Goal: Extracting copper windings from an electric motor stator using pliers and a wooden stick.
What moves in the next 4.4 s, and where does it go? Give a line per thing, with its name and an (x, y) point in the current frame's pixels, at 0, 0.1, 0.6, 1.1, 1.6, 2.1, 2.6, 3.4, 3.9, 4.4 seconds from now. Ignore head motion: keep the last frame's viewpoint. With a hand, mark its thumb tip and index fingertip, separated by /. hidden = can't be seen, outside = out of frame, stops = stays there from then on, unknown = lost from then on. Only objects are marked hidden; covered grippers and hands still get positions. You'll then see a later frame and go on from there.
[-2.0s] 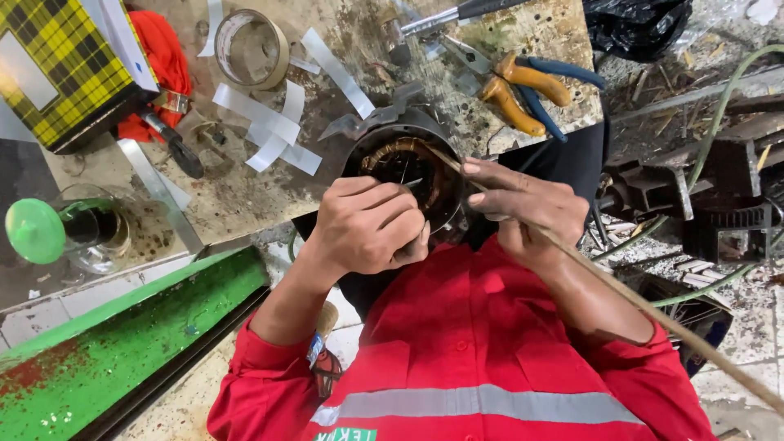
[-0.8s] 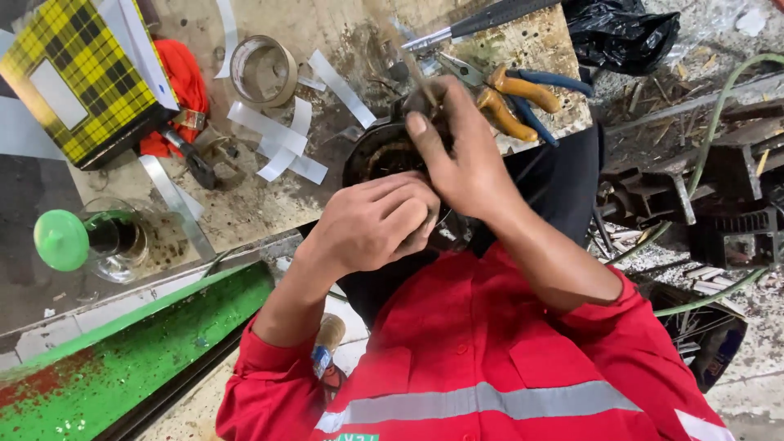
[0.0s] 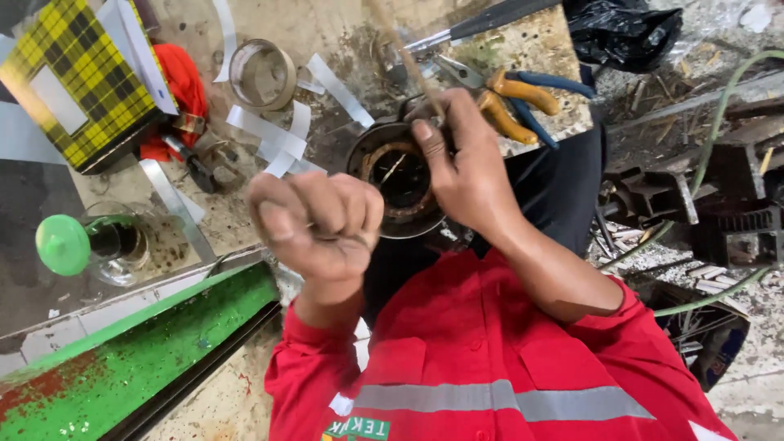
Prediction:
electric motor stator in grey housing: (398, 175) (405, 176) (401, 168) (407, 163) (401, 152) (401, 151) (394, 158) (394, 161) (409, 138) (393, 138)
long wooden stick: (408, 61) (413, 59) (435, 63) (444, 56) (596, 248) (599, 260) (600, 253) (412, 56) (432, 35) (435, 53)
tangled bundle of binding string: (387, 174) (384, 167) (375, 139) (410, 177) (419, 214) hidden hidden (347, 193) (392, 168) (441, 120)
left hand: (290, 204)/(307, 213) (337, 184)/(335, 182) (382, 165)/(361, 135) (393, 171)/(415, 163) (415, 204)/(412, 205) (423, 208)/(405, 212) (423, 207)/(407, 219) (313, 191)/(339, 196) (407, 182)/(376, 164) (446, 154)/(436, 122)
right hand: (421, 119)/(427, 117) (421, 117)/(422, 115) (431, 113)/(422, 111) (451, 109)/(431, 105) (508, 198)/(502, 204) (470, 176)/(466, 183) (494, 179)/(466, 202) (404, 106)/(402, 70) (424, 93)/(422, 63) (425, 101)/(409, 79)

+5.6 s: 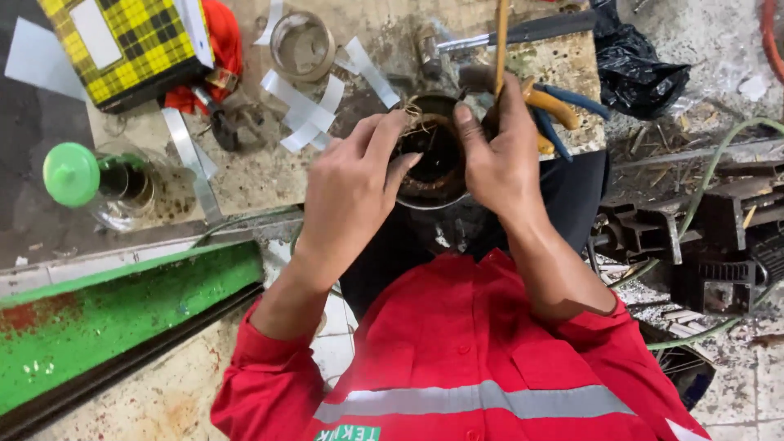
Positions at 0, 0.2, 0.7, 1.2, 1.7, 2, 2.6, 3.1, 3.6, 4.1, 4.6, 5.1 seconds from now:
electric motor stator in grey housing: (429, 147) (426, 140) (430, 121) (428, 120) (438, 111) (439, 118) (444, 129) (447, 133) (451, 124) (452, 121) (449, 119) (457, 123)
long wooden stick: (501, 49) (501, 50) (552, 72) (528, 65) (650, 155) (587, 258) (599, 270) (619, 267) (588, 257) (575, 229) (616, 255) (614, 272)
tangled bundle of binding string: (414, 116) (423, 130) (413, 152) (417, 150) (421, 148) (439, 158) (445, 177) (451, 187) (450, 173) (451, 168) (446, 167) (450, 171)
left hand: (423, 151)/(409, 116) (435, 153)/(412, 143) (431, 119)/(412, 145) (429, 125)/(409, 149) (446, 119)/(427, 139) (446, 158)/(433, 183) (452, 176)/(441, 197) (460, 188)/(447, 203) (460, 171)/(449, 191) (454, 159)/(444, 189) (455, 159)/(441, 183) (466, 179)/(447, 185)
right hand: (459, 103)/(469, 70) (458, 103)/(466, 74) (468, 124)/(482, 96) (457, 121)/(473, 89) (608, 153)/(590, 125) (539, 228)/(531, 208) (543, 221)/(529, 208) (560, 209)/(544, 206) (540, 201)/(521, 192) (541, 192)/(516, 186) (558, 192)/(540, 195) (559, 212)/(538, 211)

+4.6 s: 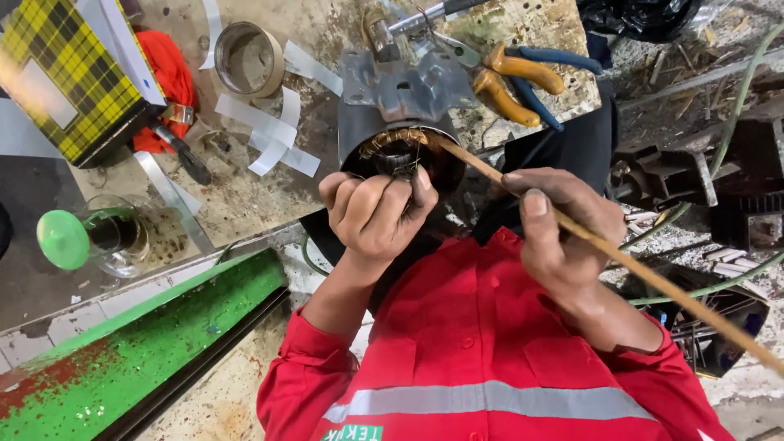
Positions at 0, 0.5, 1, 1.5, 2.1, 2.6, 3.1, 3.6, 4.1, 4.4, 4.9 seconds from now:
electric motor stator in grey housing: (401, 125) (410, 129) (410, 133) (406, 135) (408, 139) (409, 134) (404, 134) (397, 133) (396, 135) (377, 132) (370, 141)
long wooden stick: (609, 251) (608, 271) (578, 295) (548, 273) (609, 254) (606, 265) (610, 256) (598, 268) (550, 210) (680, 120) (380, 37)
tangled bundle of binding string: (408, 178) (413, 183) (407, 172) (408, 174) (415, 177) (416, 180) (413, 172) (401, 172) (387, 169) (349, 168) (328, 183)
left hand: (414, 169)/(407, 195) (431, 189)/(413, 198) (423, 193)/(405, 193) (424, 182)/(403, 195) (422, 180)/(405, 202) (431, 190)/(409, 200) (423, 179)/(404, 188) (415, 183)/(395, 190) (398, 173)/(379, 184) (372, 132)/(347, 161) (326, 161)/(317, 191)
right hand: (533, 188)/(517, 189) (537, 211)/(518, 208) (515, 231)/(497, 218) (498, 219)/(482, 202) (553, 204)/(526, 203) (534, 217)/(512, 209) (546, 195)/(518, 189) (519, 199)/(495, 189) (528, 186)/(493, 180) (640, 125)/(570, 116) (396, 107)/(392, 70)

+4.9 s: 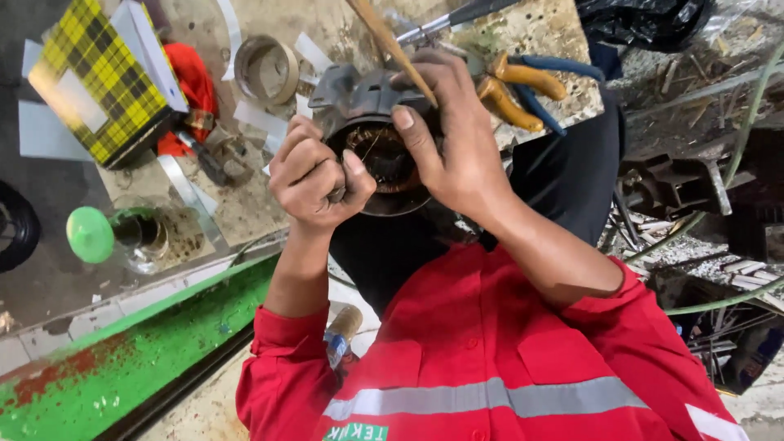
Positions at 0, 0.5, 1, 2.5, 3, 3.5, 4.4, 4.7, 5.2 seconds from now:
electric motor stator in grey housing: (382, 145) (396, 117) (398, 130) (389, 141) (395, 132) (405, 139) stops
long wooden stick: (392, 49) (452, 22) (473, 38) (429, 68) (614, 149) (603, 222) (592, 234) (577, 220) (608, 261)
tangled bundle of binding string: (342, 184) (408, 179) (377, 206) (391, 168) (401, 143) (414, 176) (423, 176) (426, 170) (426, 170)
left hand: (341, 163)/(332, 191) (423, 199)/(398, 186) (395, 210)/(378, 213) (429, 202)/(383, 195) (443, 177)/(401, 178) (443, 200)/(410, 213) (430, 196)/(421, 215) (443, 194)/(424, 212) (448, 195)/(425, 212)
right hand: (406, 112)/(403, 80) (417, 95)/(421, 61) (434, 97)/(435, 54) (414, 139)/(427, 95) (661, 152)/(601, 140) (548, 203)/(540, 191) (505, 187)/(501, 182) (518, 189)/(507, 178) (504, 185)/(501, 178)

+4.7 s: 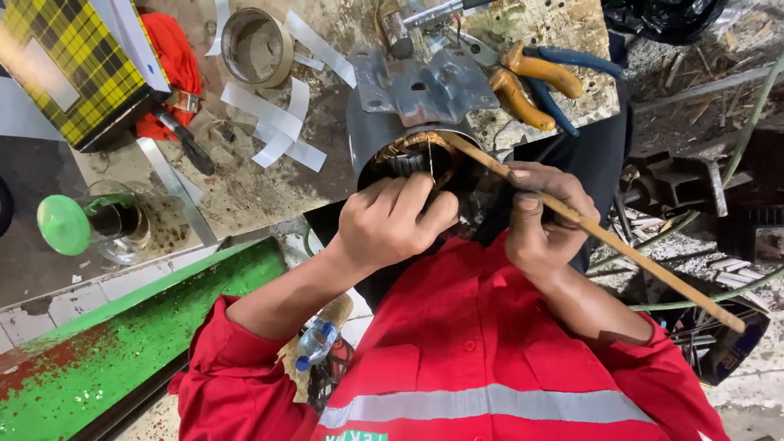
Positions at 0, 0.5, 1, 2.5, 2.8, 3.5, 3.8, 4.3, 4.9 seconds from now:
long wooden stick: (588, 228) (623, 278) (610, 196) (503, 153) (498, 162) (504, 164) (510, 167) (508, 168) (513, 173)
tangled bundle of binding string: (431, 169) (431, 169) (438, 170) (335, 131) (333, 166) (270, 216) (294, 225) (338, 241) (391, 259)
left hand: (449, 197)/(427, 213) (456, 198)/(428, 214) (457, 200)/(430, 217) (360, 125)/(316, 126) (384, 129)/(339, 153) (221, 188)/(256, 207) (291, 155)/(312, 173) (380, 177)/(347, 143) (431, 232)/(419, 216)
right hand: (528, 192)/(514, 177) (517, 191)/(513, 181) (553, 171)/(527, 173) (455, 110)/(461, 73) (446, 123)/(453, 124) (464, 129)/(475, 144) (468, 136)/(485, 155) (467, 143)/(480, 158) (464, 147)/(481, 165)

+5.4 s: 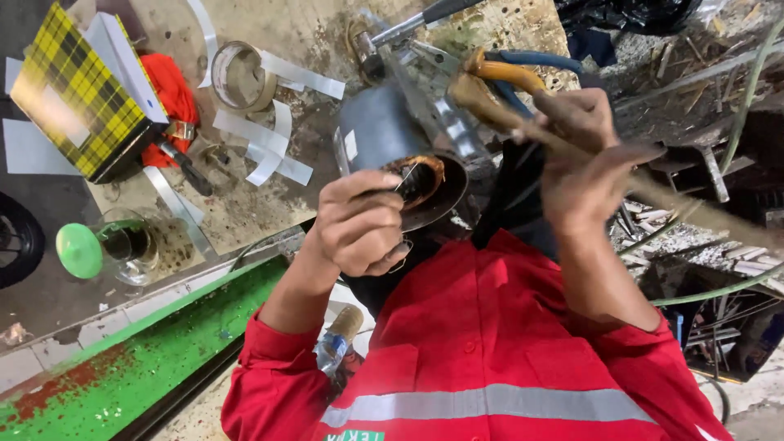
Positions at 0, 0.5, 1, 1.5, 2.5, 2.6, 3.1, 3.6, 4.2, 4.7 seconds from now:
electric motor stator in grey housing: (402, 153) (399, 159) (397, 166) (400, 166) (390, 162) (389, 163) (391, 164) (392, 163) (387, 164) (361, 154)
long wooden stick: (619, 174) (610, 257) (607, 280) (609, 228) (599, 248) (594, 239) (598, 264) (595, 231) (567, 227) (442, 175)
tangled bundle of binding string: (399, 255) (414, 246) (414, 247) (421, 246) (405, 251) (404, 253) (405, 251) (405, 252) (397, 248) (342, 222)
left hand: (408, 252)/(397, 238) (413, 272)/(397, 264) (420, 281)/(400, 271) (428, 281)/(406, 273) (400, 266)/(387, 263) (399, 266)/(388, 264) (404, 276)/(389, 266) (409, 272)/(388, 270) (385, 274)/(378, 263) (252, 208)/(281, 210)
right hand: (618, 133)/(545, 102) (539, 225)/(518, 211) (518, 218)/(501, 212) (529, 194)/(503, 201) (524, 201)/(501, 200) (518, 196)/(495, 197) (520, 212)/(501, 209) (515, 190)/(490, 194) (546, 212)/(517, 171) (401, 139)/(387, 106)

